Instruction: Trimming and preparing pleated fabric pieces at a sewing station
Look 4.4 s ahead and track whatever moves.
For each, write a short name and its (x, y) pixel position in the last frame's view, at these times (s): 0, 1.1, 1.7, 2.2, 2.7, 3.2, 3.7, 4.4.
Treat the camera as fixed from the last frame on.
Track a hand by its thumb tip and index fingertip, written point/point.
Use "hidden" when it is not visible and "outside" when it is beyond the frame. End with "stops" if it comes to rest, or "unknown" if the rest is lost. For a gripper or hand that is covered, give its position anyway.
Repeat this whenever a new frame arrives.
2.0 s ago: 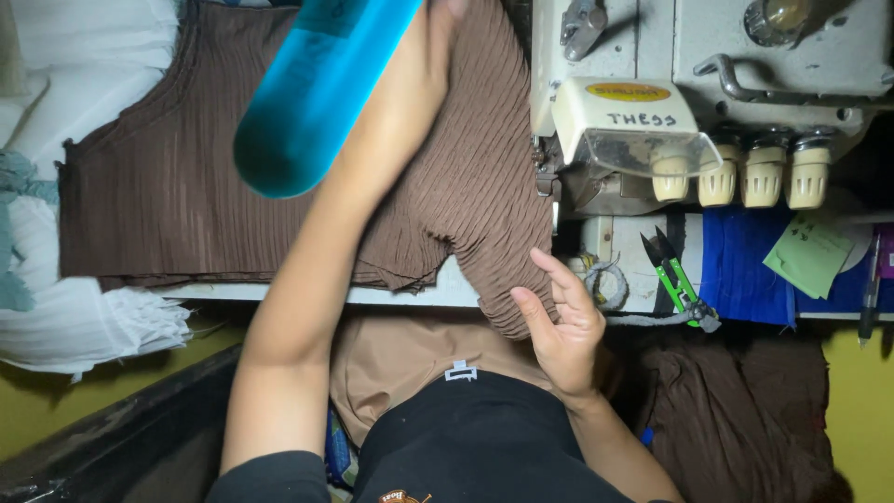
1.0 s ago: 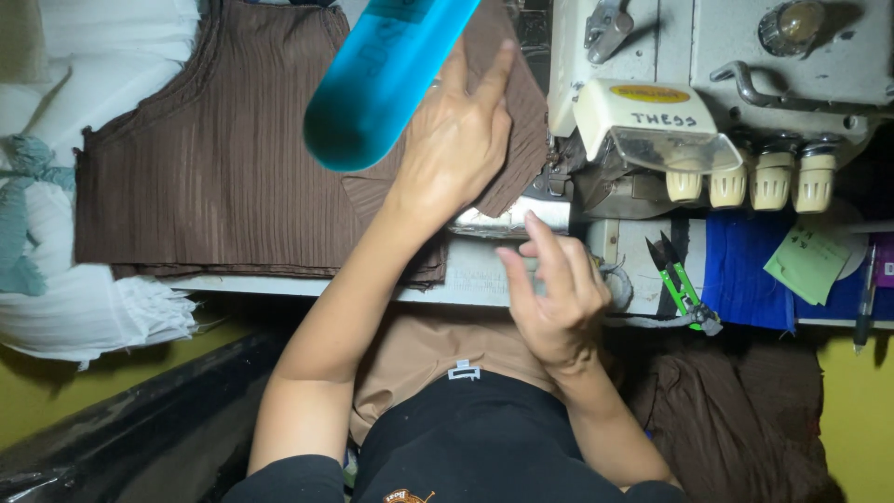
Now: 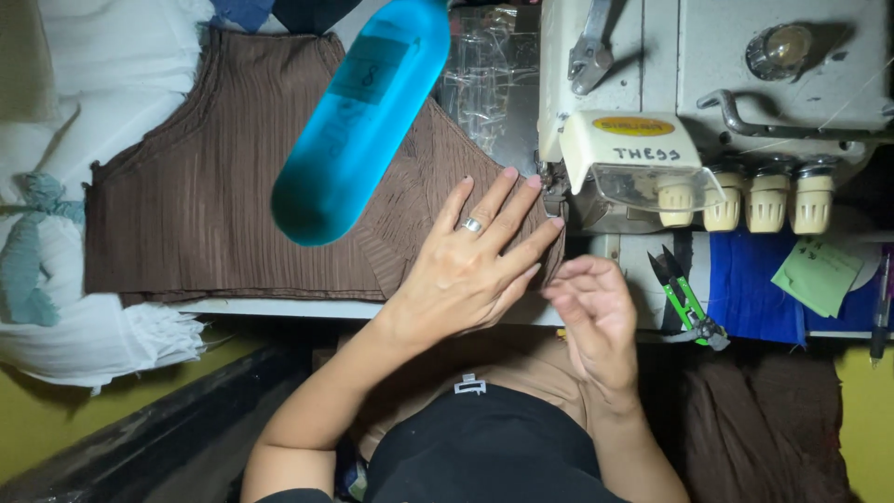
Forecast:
brown pleated fabric piece: (440, 210) (412, 221) (424, 206) (422, 229) (420, 226) (427, 240) (414, 220) (400, 214)
left hand: (534, 270)/(556, 224) (352, 166)/(364, 154) (537, 285)/(525, 268) (542, 227)/(523, 221) (548, 222)/(522, 209) (524, 200)/(502, 193) (526, 264)/(550, 222) (539, 250)/(515, 209)
right hand: (562, 298)/(568, 271) (519, 284)/(523, 283) (522, 284)/(531, 282) (582, 291)/(535, 268) (528, 291)/(531, 272) (509, 296)/(510, 282) (523, 315)/(526, 329) (553, 267)/(536, 292)

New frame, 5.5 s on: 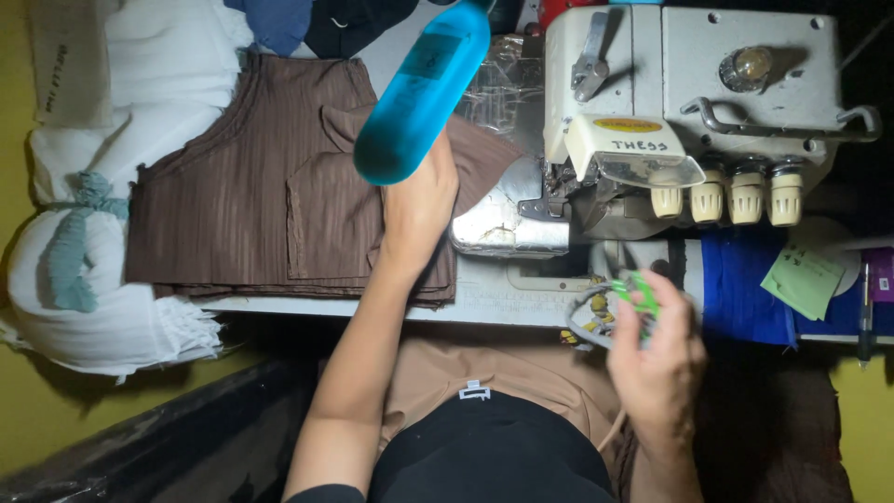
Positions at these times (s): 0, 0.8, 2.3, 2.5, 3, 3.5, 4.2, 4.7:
brown pleated fabric piece: (377, 196) (365, 161) (266, 185) (269, 185) (258, 185) (257, 194) (480, 317) (515, 293)
green thread snips: (633, 289) (684, 303) (697, 298) stops
left hand: (435, 132)/(442, 127) (289, 135)/(267, 119) (420, 251)/(400, 252) (382, 241)/(377, 240) (378, 269)/(375, 245) (352, 256)/(343, 256) (506, 167)/(514, 184) (549, 263)/(551, 214)
right hand: (624, 300)/(649, 275) (662, 306)/(687, 286) (446, 171)/(388, 156) (385, 157)/(338, 149) (348, 135)/(314, 153) (353, 132)/(316, 153) (524, 351)/(521, 343) (556, 372)/(547, 376)

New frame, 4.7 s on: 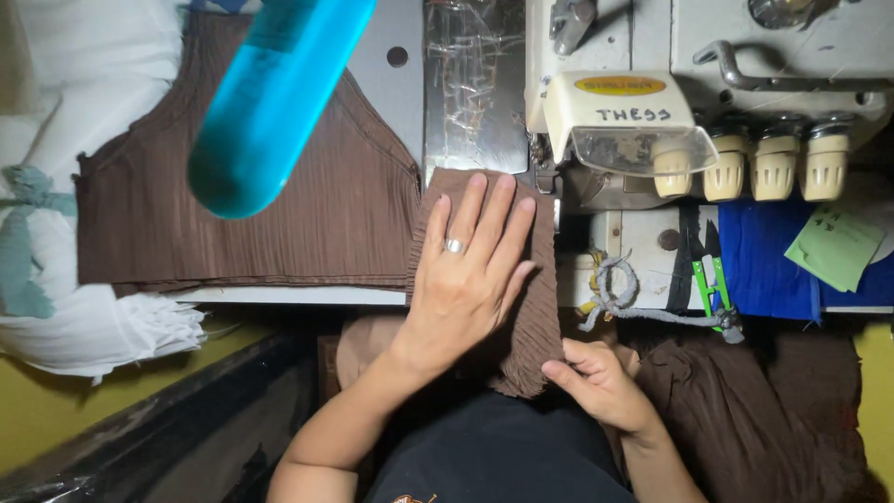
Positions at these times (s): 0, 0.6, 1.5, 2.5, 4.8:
brown pleated fabric piece: (496, 286) (511, 251) (481, 202) (478, 204) (414, 127)
left hand: (530, 257)/(529, 202) (524, 182)/(527, 110) unknown
right hand: (545, 367)/(536, 369) (541, 354)/(539, 369) (542, 277)/(522, 280) (512, 362)/(523, 327) (435, 240)/(463, 189)

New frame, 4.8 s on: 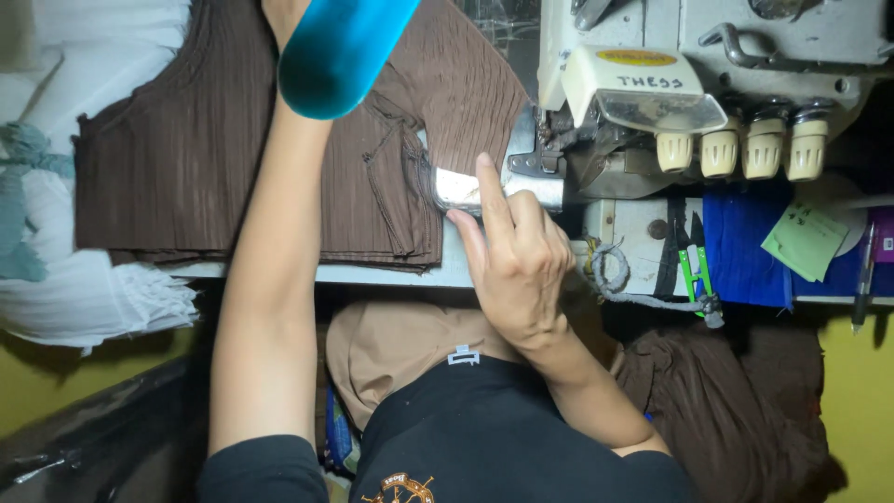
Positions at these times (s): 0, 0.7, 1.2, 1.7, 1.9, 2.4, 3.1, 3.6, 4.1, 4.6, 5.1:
brown pleated fabric piece: (440, 98) (448, 140) (503, 172) (436, 152) (404, 146) (461, 189) (472, 191) (462, 189) (458, 194) (440, 174) (443, 188)
right hand: (452, 211)/(485, 159) (550, 263)/(558, 253) (536, 230)/(531, 240) (539, 229)/(535, 241) (540, 236)/(542, 234) (540, 240)/(545, 227) (558, 242)/(546, 235) (576, 245)/(543, 235) (511, 251)/(515, 247) (537, 258)/(526, 259) (563, 264)/(548, 284)

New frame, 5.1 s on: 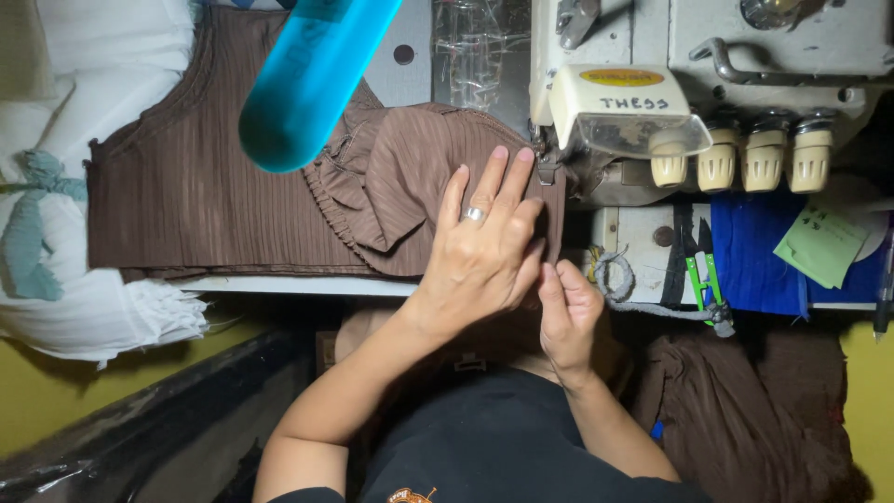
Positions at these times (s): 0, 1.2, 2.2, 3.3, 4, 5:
brown pleated fabric piece: (426, 196) (387, 142) (369, 169) (533, 333) (477, 356) (528, 369)
green thread snips: (701, 270) (695, 278) (638, 268) hidden (692, 249) (692, 249)
left hand: (537, 235)/(541, 197) (435, 88)/(418, 75) (494, 242)/(465, 187) (360, 359)/(382, 369) (301, 318)/(324, 309) (353, 386)/(369, 370)
right hand: (554, 269)/(539, 289) (690, 298)/(717, 275) (628, 280)/(646, 266) (701, 244)/(713, 247) (666, 295)/(679, 292) (704, 309)/(719, 301)

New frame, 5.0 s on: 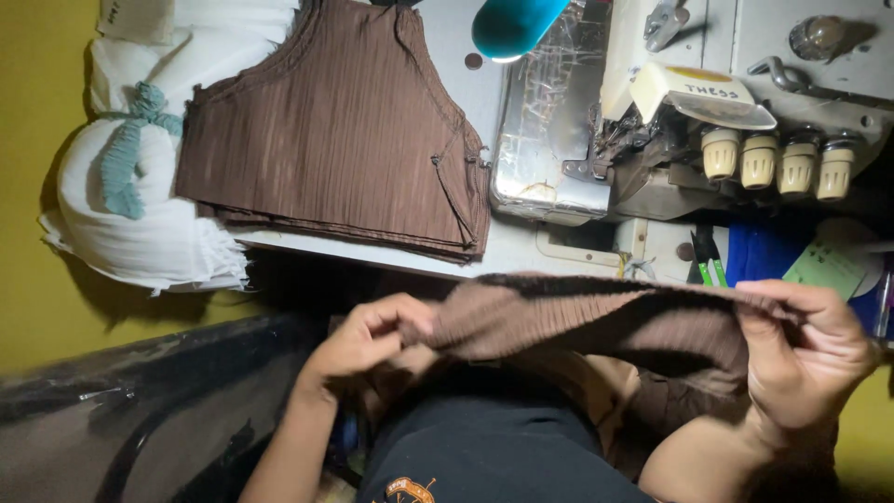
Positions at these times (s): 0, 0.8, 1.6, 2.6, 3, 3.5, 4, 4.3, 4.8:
brown pleated fabric piece: (587, 324) (580, 368) (352, 148) (346, 143) (354, 153) (361, 139) stops
brown pleated fabric piece: hidden hidden hidden hidden hidden hidden (766, 412) (789, 412) (667, 349)
left hand: (403, 341)/(422, 327) (487, 364)/(515, 342) (43, 64)/outside (369, 121)/(364, 93) (420, 83)/(407, 24) (459, 170)/(458, 169) (538, 247)/(540, 248) (635, 336)/(645, 338) (625, 354)/(610, 354)
right hand: (743, 290)/(757, 284) (665, 325)/(664, 308) (632, 193)/(605, 155) (468, 232)/(464, 226) (514, 257)/(499, 249) (819, 400)/(817, 389) (733, 367)/(741, 368) (830, 402)/(831, 402) (663, 372)/(686, 346)

